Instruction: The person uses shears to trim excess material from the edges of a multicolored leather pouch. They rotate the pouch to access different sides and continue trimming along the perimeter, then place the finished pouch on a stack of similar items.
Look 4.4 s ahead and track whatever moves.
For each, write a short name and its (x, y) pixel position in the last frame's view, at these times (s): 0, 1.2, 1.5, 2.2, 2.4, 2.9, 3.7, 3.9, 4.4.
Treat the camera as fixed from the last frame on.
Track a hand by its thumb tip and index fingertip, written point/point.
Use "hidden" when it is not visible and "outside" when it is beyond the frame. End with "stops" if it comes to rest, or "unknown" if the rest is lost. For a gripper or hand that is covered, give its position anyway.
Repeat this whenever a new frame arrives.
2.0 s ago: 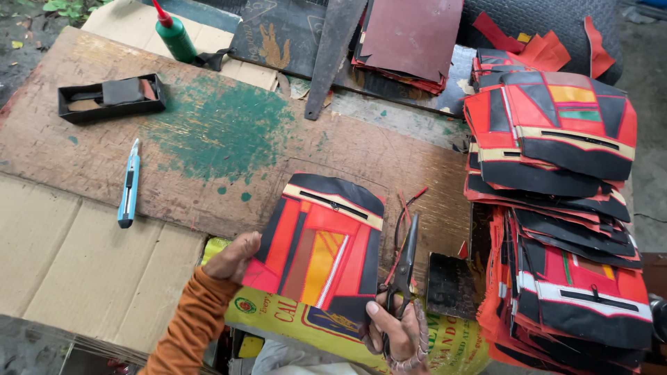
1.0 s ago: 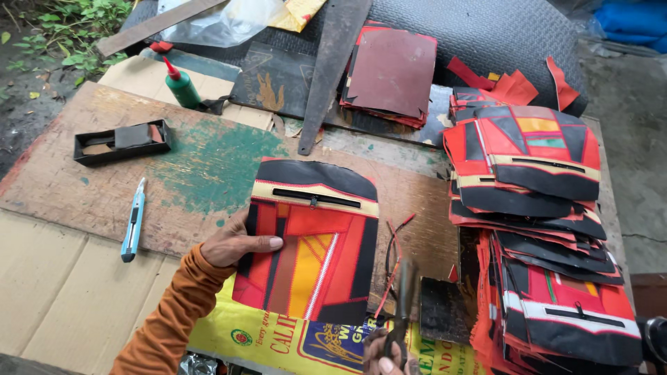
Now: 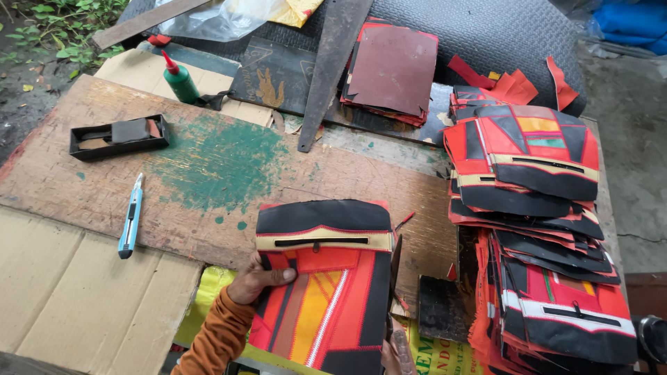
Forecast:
multicolored leather pouch panel with zipper: (322, 286) (327, 288) (329, 296) (330, 296) (317, 293) (314, 241) (301, 249) (301, 247) (306, 237)
large metal shears: (394, 331) (398, 338) (400, 329) (407, 302) (433, 264) (408, 248) (404, 269) (403, 266) (407, 323)
left hand: (289, 274)/(297, 244) (292, 280)/(303, 254) (294, 285)/(304, 260) (294, 285)/(308, 260) (291, 269)/(315, 246) (341, 359)/(358, 326) (334, 281)/(336, 268) (335, 280)/(337, 266) (346, 263)/(340, 253)
right hand: (382, 331)/(378, 308) (377, 325)/(375, 319) (383, 326)/(375, 319) (393, 309)/(390, 320) (420, 283)/(406, 292) (383, 263)/(385, 262) (382, 289)/(379, 295) (379, 285)/(375, 289) (377, 346)/(378, 349)

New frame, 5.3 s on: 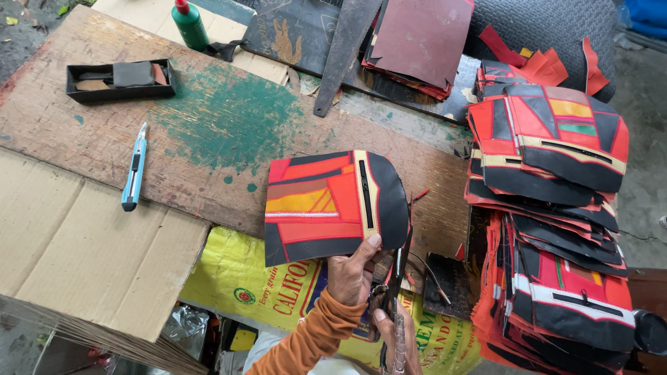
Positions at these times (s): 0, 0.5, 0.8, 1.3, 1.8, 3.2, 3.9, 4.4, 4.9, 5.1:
multicolored leather pouch panel with zipper: (336, 207) (337, 206) (338, 206) (332, 213) (332, 215) (336, 232) stops
large metal shears: (394, 286) (393, 289) (394, 289) (393, 294) (394, 298) (398, 305) (400, 306) (399, 308) stops
left hand: (375, 240)/(370, 232) (377, 239)/(371, 229) (377, 240)/(373, 230) (374, 245)/(371, 238) (374, 246)/(372, 241) (372, 269)/(374, 264) (374, 268)/(376, 268) (375, 268)/(376, 266) (375, 272)/(376, 270) (371, 274)/(369, 268)
right hand: (377, 308)/(371, 308) (379, 308)/(373, 309) (380, 307)/(373, 309) (383, 318)/(378, 318) (384, 321)/(379, 321) (382, 318)/(377, 326) (384, 322)/(380, 331) (387, 325)/(379, 331) (383, 324)/(379, 337) (381, 330)/(376, 337)

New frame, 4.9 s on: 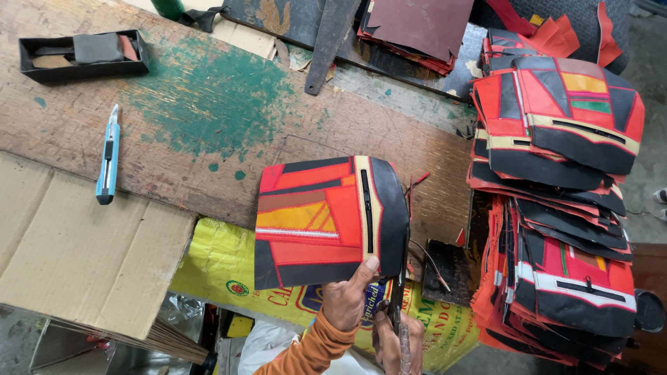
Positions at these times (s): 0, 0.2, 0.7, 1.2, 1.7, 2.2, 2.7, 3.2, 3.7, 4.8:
multicolored leather pouch panel with zipper: (330, 222) (328, 223) (330, 229) (331, 230) (331, 231) (327, 236) (328, 239) (327, 238) (329, 238) (331, 235)
large metal shears: (397, 297) (394, 299) (399, 298) (400, 301) (399, 302) (392, 314) (394, 311) (396, 310) (397, 309) (396, 302)
left hand: (372, 263)/(373, 260) (368, 264)/(366, 258) (368, 276)/(369, 274) (369, 277)/(366, 269) (367, 276)/(364, 272) (349, 287)/(348, 274) (347, 284)/(358, 284) (347, 288)/(354, 287) (347, 287)/(355, 287) (318, 326)/(336, 299)
right hand: (381, 313)/(376, 326) (378, 319)/(374, 326) (383, 310)/(378, 316) (384, 316)/(379, 316) (384, 316)/(377, 321) (376, 323)/(372, 327) (378, 322)/(377, 319) (379, 318)/(375, 312) (381, 325)/(380, 320) (382, 316)/(376, 320)

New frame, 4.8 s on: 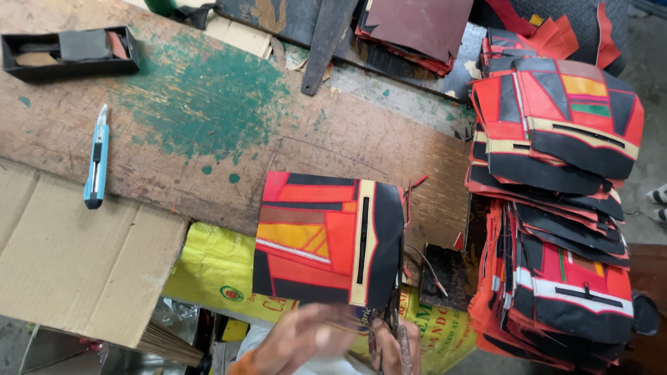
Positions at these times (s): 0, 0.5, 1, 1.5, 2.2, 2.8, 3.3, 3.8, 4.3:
multicolored leather pouch panel with zipper: (328, 240) (330, 244) (321, 248) (305, 265) (311, 282) stops
left hand: (315, 336)/(334, 308) (368, 216)/(363, 186) (369, 227)/(372, 210) (364, 222)/(383, 211) (366, 245)/(386, 229) (366, 247)/(385, 233) (367, 248)/(386, 234) (368, 246)/(383, 234) (369, 246)/(377, 234)
right hand: (380, 322)/(374, 327) (380, 322)/(377, 334) (380, 325)/(373, 333) (372, 335)/(374, 323) (378, 331)/(371, 318) stops

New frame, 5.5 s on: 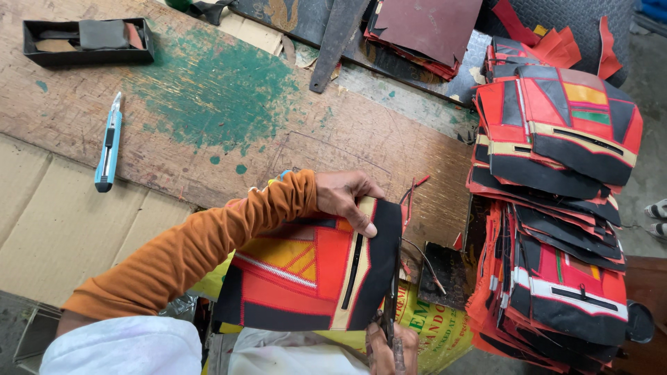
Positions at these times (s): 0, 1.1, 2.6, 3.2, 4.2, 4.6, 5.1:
multicolored leather pouch panel with zipper: (312, 267) (316, 279) (316, 288) (318, 288) (351, 181) (319, 169) (338, 166)
large metal shears: (391, 307) (397, 311) (399, 313) (402, 315) (426, 294) (400, 284) (405, 287)
left hand: (371, 237)/(384, 230) (377, 249)/(381, 242) (380, 256)/(378, 255) (381, 257)/(377, 255) (316, 111)/(321, 114) (269, 179)/(237, 147) (329, 197)/(323, 170)
right hand: (374, 332)/(373, 334) (380, 336)/(381, 326) (382, 319)/(375, 321) (385, 324)/(378, 327) (400, 313)/(400, 328) (387, 305)/(376, 320) (375, 308)/(378, 323)

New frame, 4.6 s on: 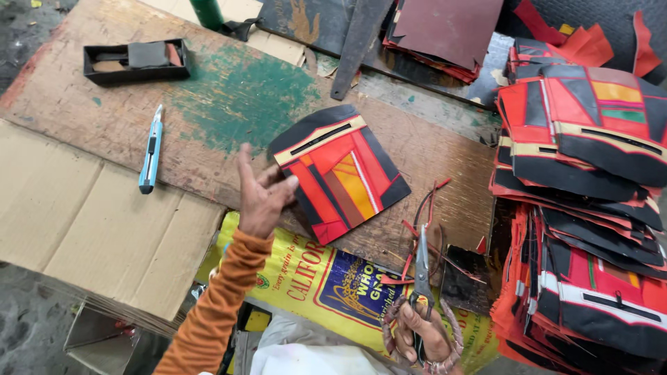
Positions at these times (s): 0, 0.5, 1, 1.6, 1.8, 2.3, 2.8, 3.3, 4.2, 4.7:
multicolored leather pouch panel with zipper: (340, 173) (359, 169) (372, 175) (373, 163) (373, 165) (381, 173) (383, 175) (384, 176) stops
large metal shears: (421, 286) (426, 290) (407, 303) (413, 299) (409, 289) (411, 275) (415, 270) (417, 270) (423, 271) (423, 273)
left hand: (292, 183)/(264, 153) (350, 200)/(343, 173) (378, 221)/(377, 196) (390, 204)/(385, 174) (396, 207)/(388, 174) (406, 218)/(396, 182) (409, 219)/(400, 184) (410, 220)/(401, 185) (419, 228)/(407, 191) (417, 227)/(408, 189)
right hand: (408, 308)/(397, 322) (396, 310)/(399, 325) (379, 321)/(384, 335) (396, 322)/(388, 321) (392, 315)/(385, 310) (392, 289)/(388, 287) (396, 285)/(389, 285) (398, 286)/(391, 286) (402, 289)/(395, 291) (402, 289)/(396, 296)

